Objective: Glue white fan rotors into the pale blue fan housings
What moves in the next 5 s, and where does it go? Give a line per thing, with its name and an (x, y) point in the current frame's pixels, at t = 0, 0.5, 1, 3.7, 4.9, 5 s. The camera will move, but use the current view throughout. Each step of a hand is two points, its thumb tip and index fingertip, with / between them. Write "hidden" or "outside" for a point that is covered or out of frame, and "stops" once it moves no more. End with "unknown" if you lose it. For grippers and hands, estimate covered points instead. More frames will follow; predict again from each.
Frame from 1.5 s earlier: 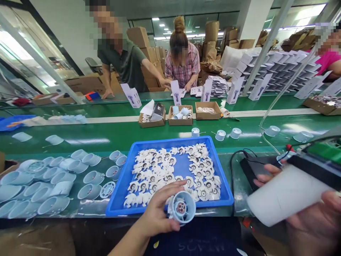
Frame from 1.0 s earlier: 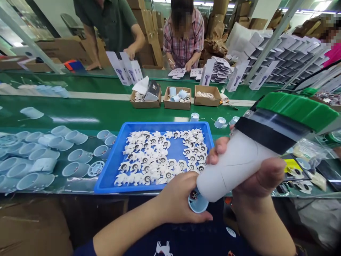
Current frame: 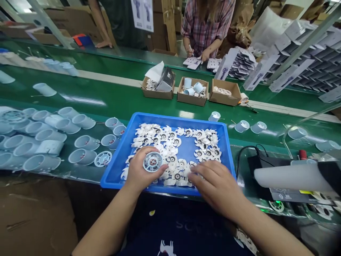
white glue dispenser with green cap: (309, 178) hidden hidden outside (331, 171) (331, 171)
pale blue fan housing: (152, 162) (146, 161) (160, 182) (180, 114) stops
pale blue fan housing: (113, 123) (113, 123) (113, 123) (194, 186) (159, 157) (159, 159)
white fan rotor: hidden (196, 167) (207, 178) hidden hidden hidden
left hand: (164, 164)/(156, 153) (160, 162)/(152, 152) (166, 191)/(162, 167) (189, 198)/(208, 180) (170, 161)/(164, 149) (170, 162)/(164, 150)

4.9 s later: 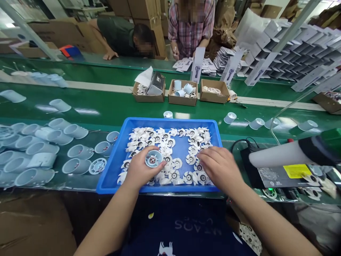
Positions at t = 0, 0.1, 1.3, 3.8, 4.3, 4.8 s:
white glue dispenser with green cap: (298, 151) (298, 151) (298, 151) hidden hidden (292, 159)
pale blue fan housing: (153, 159) (152, 161) (146, 157) (165, 117) stops
pale blue fan housing: (113, 137) (113, 137) (113, 137) (113, 137) (74, 118) (198, 194)
left hand: (163, 161)/(157, 151) (163, 162)/(157, 151) (159, 162)/(147, 149) (116, 131)/(113, 127) (91, 117)/(66, 106) (206, 212)/(208, 181)
right hand: (198, 162)/(195, 157) (194, 161)/(190, 155) (177, 175)/(179, 170) unknown

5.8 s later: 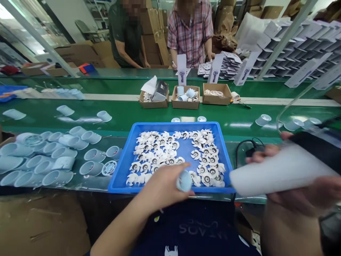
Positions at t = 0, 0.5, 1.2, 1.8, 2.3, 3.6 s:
white glue dispenser with green cap: (298, 165) (293, 173) stops
pale blue fan housing: (184, 181) (140, 159) (137, 162) (133, 159) (165, 204) (169, 113)
white fan rotor: hidden hidden hidden (186, 161) (192, 187) hidden
left hand: (189, 194)/(189, 167) (155, 160)/(147, 151) (155, 161)/(149, 152) (151, 159)/(138, 148) (180, 202)/(181, 181) unknown

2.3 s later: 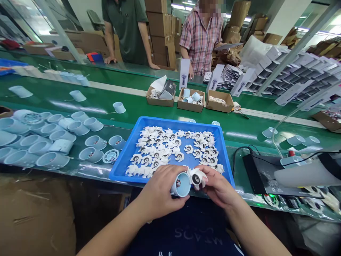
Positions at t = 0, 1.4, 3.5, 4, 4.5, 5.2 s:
white glue dispenser with green cap: (314, 172) (314, 172) hidden hidden (333, 157) (307, 149)
pale blue fan housing: (181, 185) (196, 117) stops
pale blue fan housing: (117, 142) (117, 142) (117, 142) (114, 128) (196, 187) (209, 202)

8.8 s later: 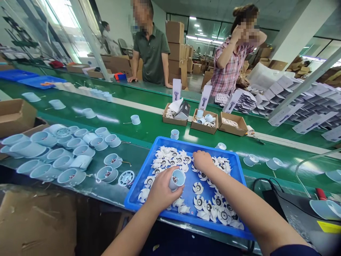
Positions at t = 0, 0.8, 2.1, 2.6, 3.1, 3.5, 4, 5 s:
white glue dispenser with green cap: outside outside hidden hidden hidden outside outside (317, 227)
pale blue fan housing: (177, 179) (190, 199) (209, 135) (212, 143) stops
pale blue fan housing: (175, 134) (175, 134) hidden (187, 137) (186, 181) (238, 235) (247, 251) (160, 174)
left hand: (179, 184)/(179, 169) (195, 207)/(194, 185) (208, 140)/(207, 126) (193, 134)/(191, 131) (194, 191)/(200, 169) outside/(245, 219) outside/(250, 240) (174, 176)/(165, 163)
right hand: (189, 158)/(191, 155) (218, 196)/(207, 189) unknown

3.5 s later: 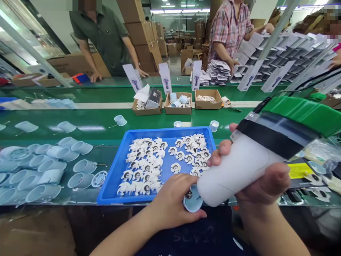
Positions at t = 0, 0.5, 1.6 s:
white glue dispenser with green cap: (264, 148) (251, 156) (252, 173)
pale blue fan housing: (192, 199) (196, 210) (125, 167)
left hand: (203, 214)/(201, 184) (211, 227)/(204, 200) (138, 165)/(129, 156)
right hand: (287, 169)/(240, 129) (267, 183)/(231, 136) unknown

